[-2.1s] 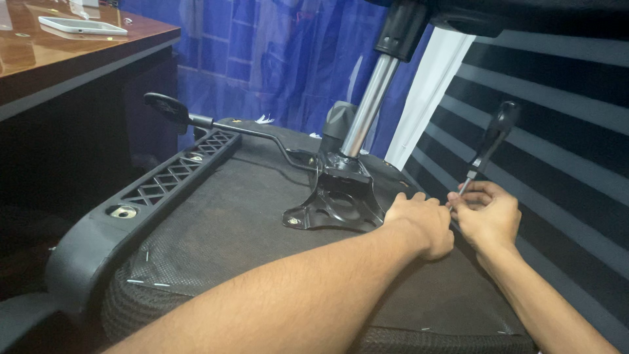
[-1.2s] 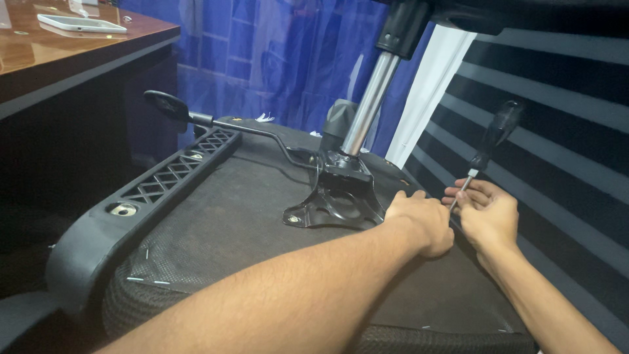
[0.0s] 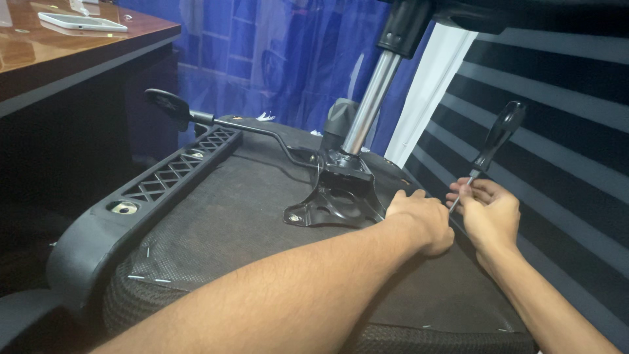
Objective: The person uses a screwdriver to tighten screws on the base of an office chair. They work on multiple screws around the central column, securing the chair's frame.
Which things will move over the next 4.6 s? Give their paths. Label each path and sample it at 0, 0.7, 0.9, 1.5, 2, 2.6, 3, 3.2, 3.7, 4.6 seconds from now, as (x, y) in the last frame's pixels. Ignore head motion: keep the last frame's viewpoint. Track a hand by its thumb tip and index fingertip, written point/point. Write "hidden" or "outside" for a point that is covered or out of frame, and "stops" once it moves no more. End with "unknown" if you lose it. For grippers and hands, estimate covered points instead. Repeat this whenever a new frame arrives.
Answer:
right hand: (465, 187)/(459, 183) (457, 193)/(463, 189) (451, 195)/(466, 194) (463, 191)/(458, 183) (456, 191)/(458, 188) (445, 192)/(462, 189) (456, 188)/(452, 182) (458, 194)/(456, 182) (451, 196)/(462, 191) (455, 193)/(456, 186)

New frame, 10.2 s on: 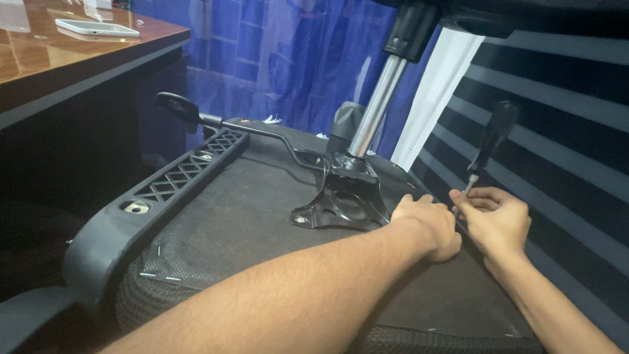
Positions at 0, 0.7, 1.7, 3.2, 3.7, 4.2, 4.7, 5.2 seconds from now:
black-handled screwdriver: (484, 156) (497, 164) (484, 159) (484, 159) (494, 163) stops
right hand: (451, 195)/(464, 197) (465, 199)/(463, 193) (462, 189)/(464, 191) (453, 194)/(458, 197) (471, 196)/(466, 188) (463, 196)/(466, 193) (460, 194)/(463, 196) (464, 198)/(462, 189)

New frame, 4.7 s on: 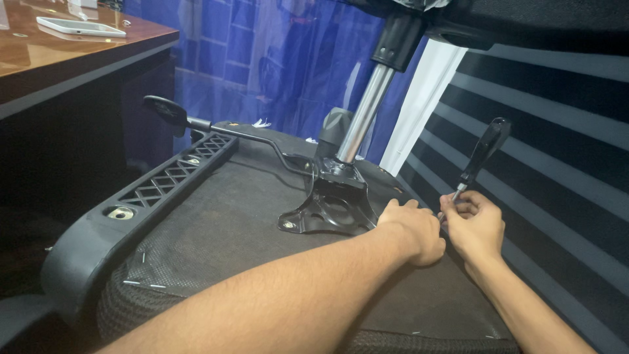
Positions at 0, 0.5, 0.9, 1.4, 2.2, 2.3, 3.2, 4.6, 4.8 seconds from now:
black-handled screwdriver: (473, 168) (473, 168) (474, 168) (477, 170) (485, 158) (486, 158) (474, 160) (478, 160) (480, 161)
left hand: (439, 243)/(426, 232) (440, 244)/(424, 234) (440, 244)/(427, 230) (441, 245)/(427, 231) (509, 149)/(484, 138) (513, 148)/(486, 136) (497, 150)/(476, 134) (491, 180)/(466, 168) (485, 173)/(467, 165)
right hand: (444, 199)/(448, 201) (448, 202)/(447, 194) (444, 205)/(447, 200) (444, 204)/(450, 200) (446, 213)/(460, 205) (444, 211)/(458, 204) (443, 203)/(441, 202) (454, 208)/(456, 204) (446, 210)/(461, 207)

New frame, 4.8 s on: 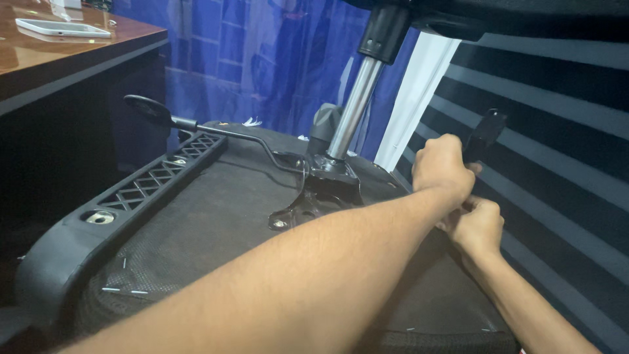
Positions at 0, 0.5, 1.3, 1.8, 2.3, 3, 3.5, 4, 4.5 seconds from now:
black-handled screwdriver: (473, 155) (467, 154) (469, 153) (468, 155) (468, 158) (481, 171) (474, 167) (465, 162) (471, 164)
left hand: (478, 168)/(459, 160) (470, 170)/(459, 166) (479, 166)/(462, 165) (472, 170)/(460, 160) (463, 178)/(456, 169) (436, 240)/(420, 239) (436, 238)/(422, 235) (436, 240)/(421, 236) (436, 247)/(420, 240)
right hand: (440, 205)/(455, 203) (436, 210)/(442, 204) (440, 209)/(447, 209) (445, 196)/(443, 200) (442, 203)/(446, 203) (448, 197)/(444, 190) (446, 198)/(440, 192) (437, 198)/(438, 197) (441, 192)/(440, 191)

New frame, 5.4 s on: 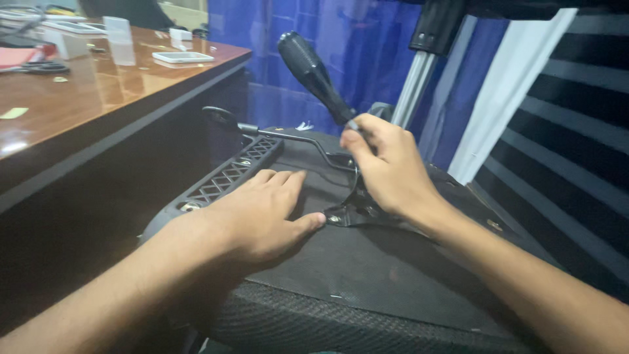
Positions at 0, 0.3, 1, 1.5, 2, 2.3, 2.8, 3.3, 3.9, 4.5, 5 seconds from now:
black-handled screwdriver: (336, 106) (313, 115) (328, 135) (325, 143) (341, 133) (396, 125) (475, 122) (538, 130) (440, 147) (433, 141) (415, 126)
small metal screw: hidden (71, 122) (71, 122) (162, 102) (241, 84) (281, 114) (378, 187) hidden hidden hidden hidden
left hand: (325, 219)/(305, 180) (311, 211)/(292, 176) (278, 180)/(272, 174) (201, 115)/(189, 104) (243, 86)/(232, 81) (348, 122)/(348, 119) (368, 200)/(377, 190) (406, 167)/(406, 165) (395, 154)/(392, 139) (396, 152)/(393, 151) (350, 129)/(353, 122)
right hand: (347, 131)/(345, 141) (317, 131)/(327, 150) (324, 153)/(342, 189) (321, 160)/(342, 196) (334, 149)/(350, 186) (385, 138)/(377, 161) (462, 134)/(443, 153) (517, 143)/(493, 154) (419, 144)/(408, 152) (399, 152)/(403, 148) (385, 143)/(404, 139)

